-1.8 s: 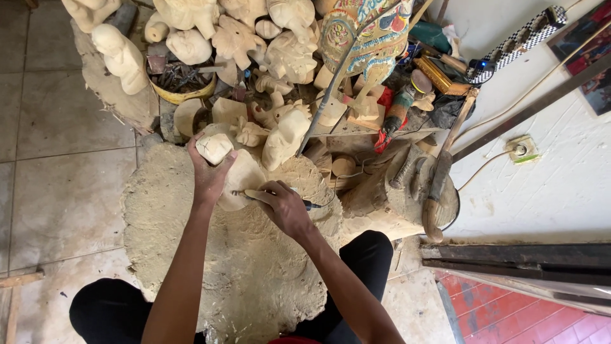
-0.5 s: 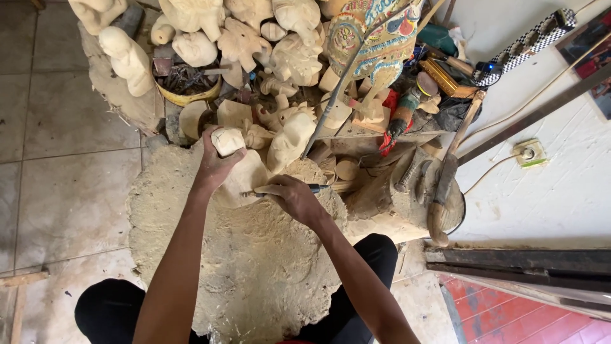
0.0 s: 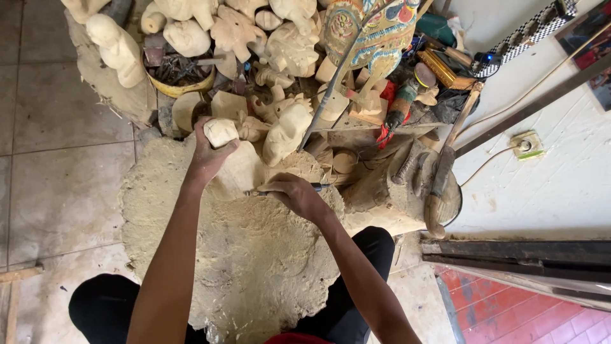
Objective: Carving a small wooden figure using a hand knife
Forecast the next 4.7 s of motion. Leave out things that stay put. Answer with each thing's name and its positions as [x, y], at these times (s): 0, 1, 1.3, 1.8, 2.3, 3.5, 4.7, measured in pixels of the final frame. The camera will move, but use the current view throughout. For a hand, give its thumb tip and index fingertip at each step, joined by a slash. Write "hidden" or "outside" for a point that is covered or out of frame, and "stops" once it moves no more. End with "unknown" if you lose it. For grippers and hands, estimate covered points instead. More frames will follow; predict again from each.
slim dark-handled carving tool: [284, 189] [283, 185] [284, 186] [285, 179] [284, 185] [274, 185] [277, 178]
left hand: [243, 138]/[216, 117] [249, 144]/[223, 118] [249, 145]/[222, 119] [248, 144]/[222, 118] [249, 145]/[221, 118] [243, 125]/[212, 108] [250, 130]/[222, 108]
right hand: [266, 195]/[263, 190] [272, 185]/[270, 179] [271, 187]/[267, 182] [277, 175]/[273, 169] [272, 185]/[271, 177] [262, 180]/[261, 172] [263, 183]/[257, 178]

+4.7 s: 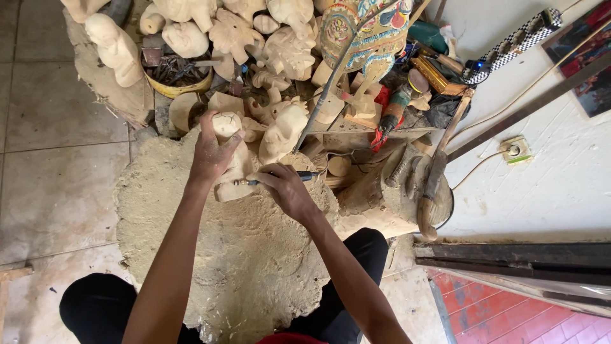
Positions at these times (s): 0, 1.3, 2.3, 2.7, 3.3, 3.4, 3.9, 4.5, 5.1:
pale wooden figure: [233, 158] [230, 158] [223, 160] stops
slim dark-handled carving tool: [273, 179] [273, 182] [269, 180] [272, 191] [266, 193] [265, 193] [264, 195] [265, 196] [269, 191]
left hand: [247, 131]/[220, 110] [242, 129]/[216, 110] [233, 126]/[212, 109] [228, 127]/[209, 109] [228, 128]/[208, 110] [228, 128]/[208, 110] [227, 125]/[205, 109] stops
right hand: [259, 183]/[254, 179] [257, 185]/[253, 181] [257, 181]/[254, 172] [261, 192]/[253, 185] [255, 194]/[252, 186] stops

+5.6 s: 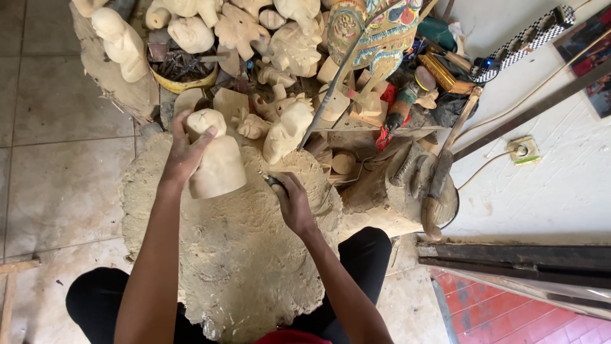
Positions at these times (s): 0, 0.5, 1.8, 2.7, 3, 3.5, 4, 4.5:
pale wooden figure: [215, 156] [229, 157] stops
slim dark-handled carving tool: [279, 187] [281, 185] [273, 197] [272, 198] [271, 199] [270, 201] [273, 194] [276, 191]
left hand: [217, 124]/[192, 107] [214, 130]/[203, 113] [236, 135]/[197, 116] [233, 135]/[193, 118] stops
right hand: [273, 183]/[269, 178] [276, 182]/[272, 177] [257, 191]/[261, 192] [255, 193]/[257, 192] [256, 194]/[259, 192] [255, 197]/[254, 194] [258, 189]/[260, 188] [264, 181]/[267, 182]

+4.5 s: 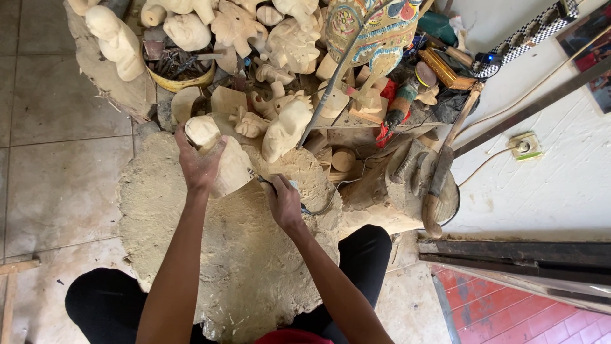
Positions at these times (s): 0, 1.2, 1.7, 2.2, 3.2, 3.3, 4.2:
slim dark-handled carving tool: [275, 190] [276, 188] [268, 193] [272, 191] [271, 177] stops
right hand: [263, 180]/[265, 181] [260, 178]/[266, 182] [253, 186]/[255, 185] [260, 182]/[262, 182] [260, 168]/[262, 169] stops

